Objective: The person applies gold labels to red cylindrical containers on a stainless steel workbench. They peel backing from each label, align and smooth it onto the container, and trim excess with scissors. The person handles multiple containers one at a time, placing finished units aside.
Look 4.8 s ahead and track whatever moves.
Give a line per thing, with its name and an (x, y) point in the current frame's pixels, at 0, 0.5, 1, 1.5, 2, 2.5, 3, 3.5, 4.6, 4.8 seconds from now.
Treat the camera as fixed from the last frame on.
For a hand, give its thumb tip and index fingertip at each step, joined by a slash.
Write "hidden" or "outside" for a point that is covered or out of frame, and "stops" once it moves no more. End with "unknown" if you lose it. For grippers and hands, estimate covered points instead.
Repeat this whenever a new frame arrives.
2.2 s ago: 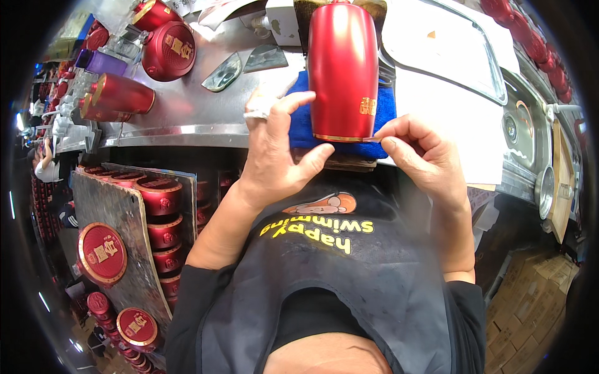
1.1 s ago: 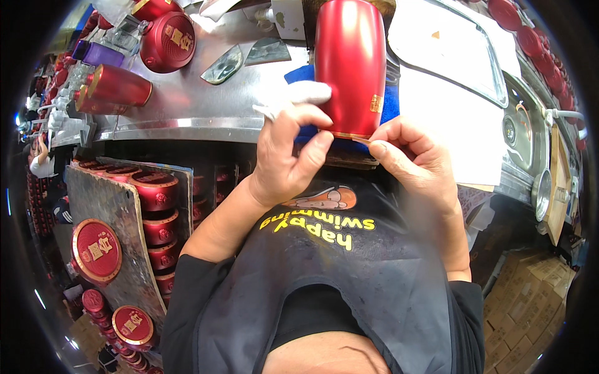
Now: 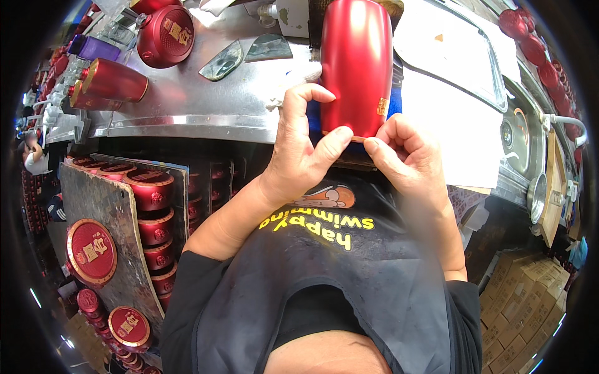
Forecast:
left hand: (347, 133)/(326, 97) (350, 137)/(325, 97) (349, 136)/(325, 95) (348, 133)/(325, 95) (345, 142)/(324, 108) (333, 144)/(333, 134) (343, 136)/(321, 100) (334, 132)/(315, 99) (334, 160)/(339, 165) (332, 157)/(339, 170)

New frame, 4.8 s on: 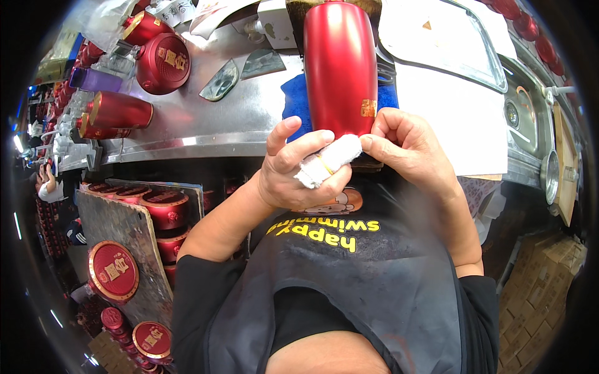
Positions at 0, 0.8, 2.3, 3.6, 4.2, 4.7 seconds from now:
thin gold label strip: hidden (346, 143) (356, 141) (357, 140) (368, 140) (357, 139)
black-handled scissors: (385, 71) (384, 71) (373, 193) (360, 194) (401, 183) (424, 123)
left hand: (334, 163)/(341, 175) (322, 146)/(308, 128) (342, 139)/(316, 95) (345, 139)/(319, 96) (337, 159)/(349, 169) (322, 163)/(339, 162)
right hand: (358, 141)/(373, 146) (382, 66)/(391, 72) (365, 225)/(390, 215) (352, 223)/(373, 220) (384, 201)/(391, 210) (409, 145)/(391, 152)

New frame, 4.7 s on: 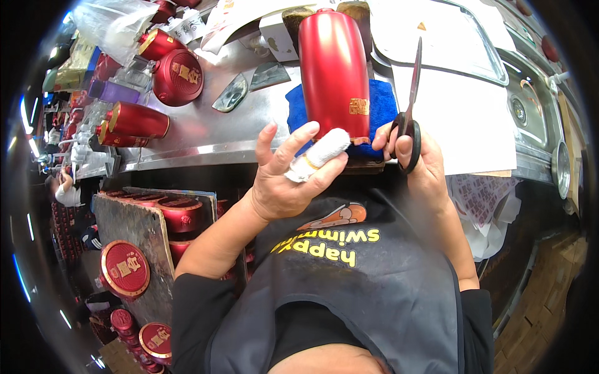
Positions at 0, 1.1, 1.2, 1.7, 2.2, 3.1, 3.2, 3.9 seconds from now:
thin gold label strip: (357, 140) (342, 141) (342, 141) (342, 142) (343, 143) (344, 142) (345, 142) hidden
black-handled scissors: (410, 112) (401, 109) (402, 110) (425, 119) (420, 130) (421, 132) (421, 132) (457, 141)
left hand: (325, 166)/(340, 163) (337, 164)/(321, 129) (348, 156)/(326, 120) (325, 151)/(314, 108) (327, 150)/(314, 103) (335, 148)/(314, 98) (335, 148)/(314, 98) (346, 142)/(355, 146)
right hand: (403, 139)/(390, 150) (393, 135)/(383, 149) (394, 138)/(384, 150) (406, 153)/(389, 150) (398, 162)/(388, 154) (410, 170)/(388, 154) (410, 170)/(388, 154) (434, 183)/(416, 159)

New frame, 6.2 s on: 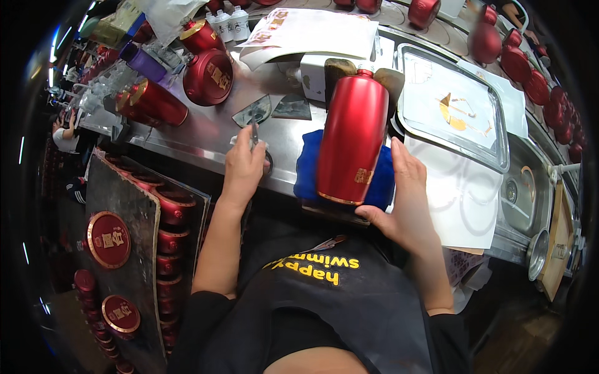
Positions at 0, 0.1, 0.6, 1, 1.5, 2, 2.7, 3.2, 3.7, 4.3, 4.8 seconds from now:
black-handled scissors: (256, 145) (270, 141) stops
left hand: (259, 143)/(255, 128) (275, 148)/(260, 119) (340, 203)/(319, 144) (340, 206)/(320, 144) (337, 206)/(313, 140) (333, 213)/(314, 141) (337, 209)/(321, 143) (299, 164)/(283, 124) (215, 81)/(184, 82) (197, 20)/(186, 23) (193, 9)/(185, 8)
right hand: (365, 200)/(395, 142) (353, 203)/(386, 148) (350, 197)/(388, 143) (348, 200)/(382, 148) (384, 185)/(405, 147) (446, 100)/(456, 104) (432, 113)/(429, 104) (440, 115)/(436, 103) (461, 114)/(458, 98) (484, 133)/(480, 119) (486, 139)/(482, 126)

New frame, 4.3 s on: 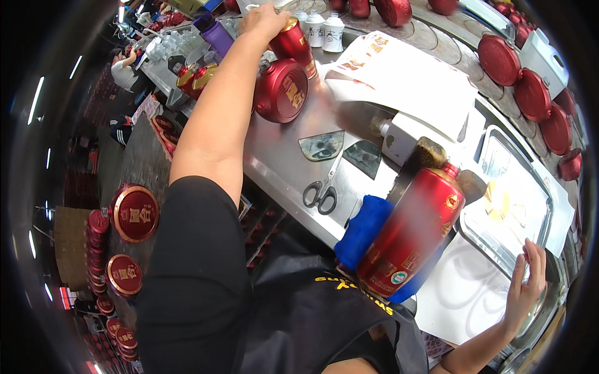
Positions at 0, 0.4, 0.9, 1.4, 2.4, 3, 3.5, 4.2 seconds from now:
red bottle with gold shoulder: (293, 45) (297, 30) (313, 16) (301, 43) (310, 31) (311, 52) (309, 45) (309, 45)
red bottle with gold shoulder: (207, 79) (207, 79) (207, 79) (207, 79) (207, 79) (207, 79) (207, 79) (199, 120)
left hand: (287, 14)/(274, 13) (286, 2)/outside outside outside outside (300, 13)/(296, 11) (208, 38)/(202, 41) (215, 65)/(204, 74)
right hand: (524, 257)/(527, 241) (523, 262)/(526, 249) (519, 265)/(523, 254) (520, 270)/(524, 258) (455, 278)/(470, 255) (476, 279)/(489, 258) (499, 272)/(506, 254) (504, 267)/(509, 249)

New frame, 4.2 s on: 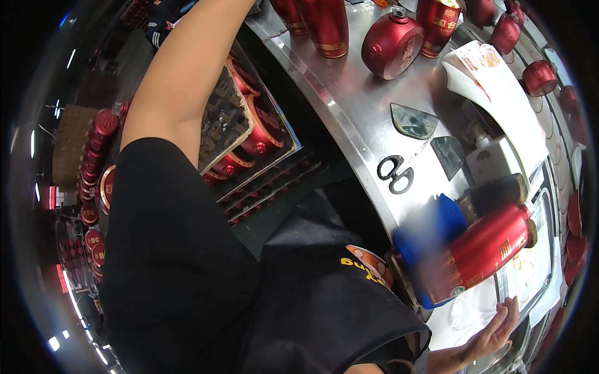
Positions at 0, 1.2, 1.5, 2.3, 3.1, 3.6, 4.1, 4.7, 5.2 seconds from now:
red bottle with gold shoulder: (325, 23) (259, 9) (315, 18) (326, 17) stops
red bottle with gold shoulder: (291, 15) (291, 15) (291, 15) (294, 10) outside (233, 12) (323, 136) (350, 217) (347, 203)
right hand: (506, 311)/(515, 298) (505, 302)/(511, 292) (508, 313)/(511, 305) (514, 309)/(518, 302) (514, 320)/(516, 313) (424, 319)/(429, 294) (352, 217)/(356, 168) (382, 199)/(344, 173) (350, 194)/(329, 179)

